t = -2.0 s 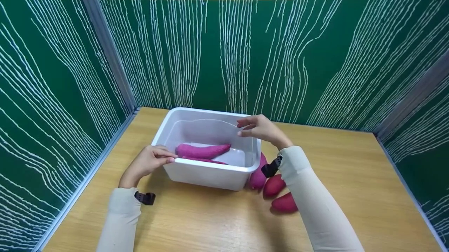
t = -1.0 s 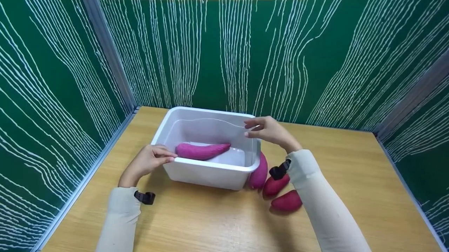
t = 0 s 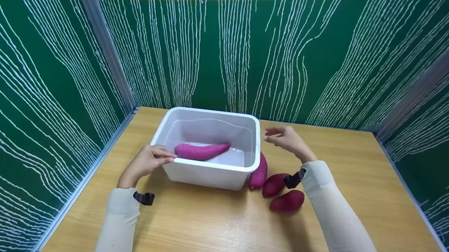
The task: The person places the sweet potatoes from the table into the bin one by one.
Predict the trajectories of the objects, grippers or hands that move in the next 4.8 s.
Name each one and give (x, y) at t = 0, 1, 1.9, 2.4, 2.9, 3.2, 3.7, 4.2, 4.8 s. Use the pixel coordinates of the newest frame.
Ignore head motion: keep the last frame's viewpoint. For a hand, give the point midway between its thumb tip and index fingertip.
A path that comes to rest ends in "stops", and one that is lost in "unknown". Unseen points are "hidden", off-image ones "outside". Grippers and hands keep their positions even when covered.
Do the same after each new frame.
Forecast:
right hand: (273, 133) (274, 147) (271, 155) (268, 157) (268, 157) (268, 157) (268, 157) (269, 160) (268, 162)

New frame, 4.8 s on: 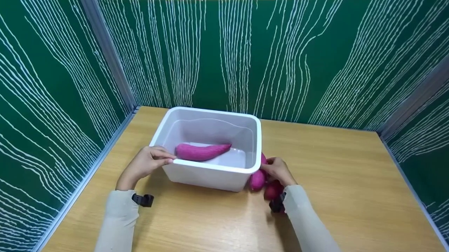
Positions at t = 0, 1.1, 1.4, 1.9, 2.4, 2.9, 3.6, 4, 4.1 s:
long curved magenta sweet potato: (261, 172) (262, 168) (264, 165) (268, 160) (271, 155) (275, 150) (277, 144) (279, 140) (279, 139)
right hand: (269, 163) (272, 157) (275, 156) (280, 153) (283, 151) (286, 147) (289, 141) (291, 137) (291, 136)

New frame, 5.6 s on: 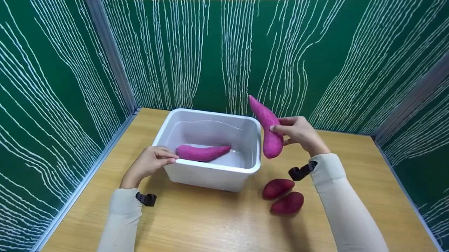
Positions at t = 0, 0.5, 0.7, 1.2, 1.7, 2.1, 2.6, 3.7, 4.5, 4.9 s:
long curved magenta sweet potato: (270, 127) (265, 123) (261, 122) (252, 122) (245, 123) (241, 124) (239, 126) (238, 129) (230, 149) (230, 149)
right hand: (281, 124) (274, 121) (270, 120) (261, 119) (254, 119) (250, 121) (248, 123) (247, 126) (248, 129) (249, 129)

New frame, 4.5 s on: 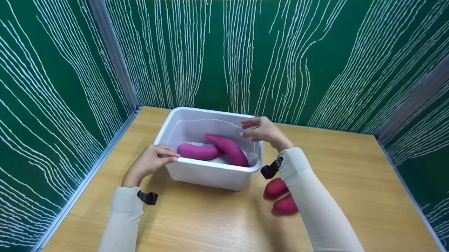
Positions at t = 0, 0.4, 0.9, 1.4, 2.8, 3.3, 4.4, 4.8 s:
right hand: (250, 128) (251, 128) (253, 128) (258, 129) (276, 145) (280, 154) (285, 169) (284, 174)

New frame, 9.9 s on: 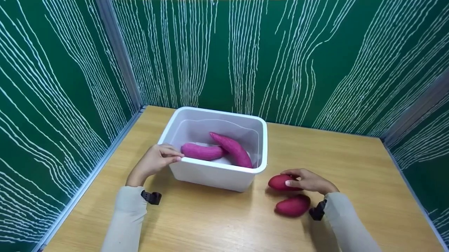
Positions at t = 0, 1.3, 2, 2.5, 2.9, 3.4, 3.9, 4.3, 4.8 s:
short dark red sweet potato: (286, 183) (292, 170) (295, 161) (295, 153) (294, 148) (289, 141) (282, 136) (275, 133) (268, 130)
right hand: (291, 177) (299, 164) (303, 154) (305, 145) (304, 140) (297, 134) (291, 128) (282, 125) (276, 123)

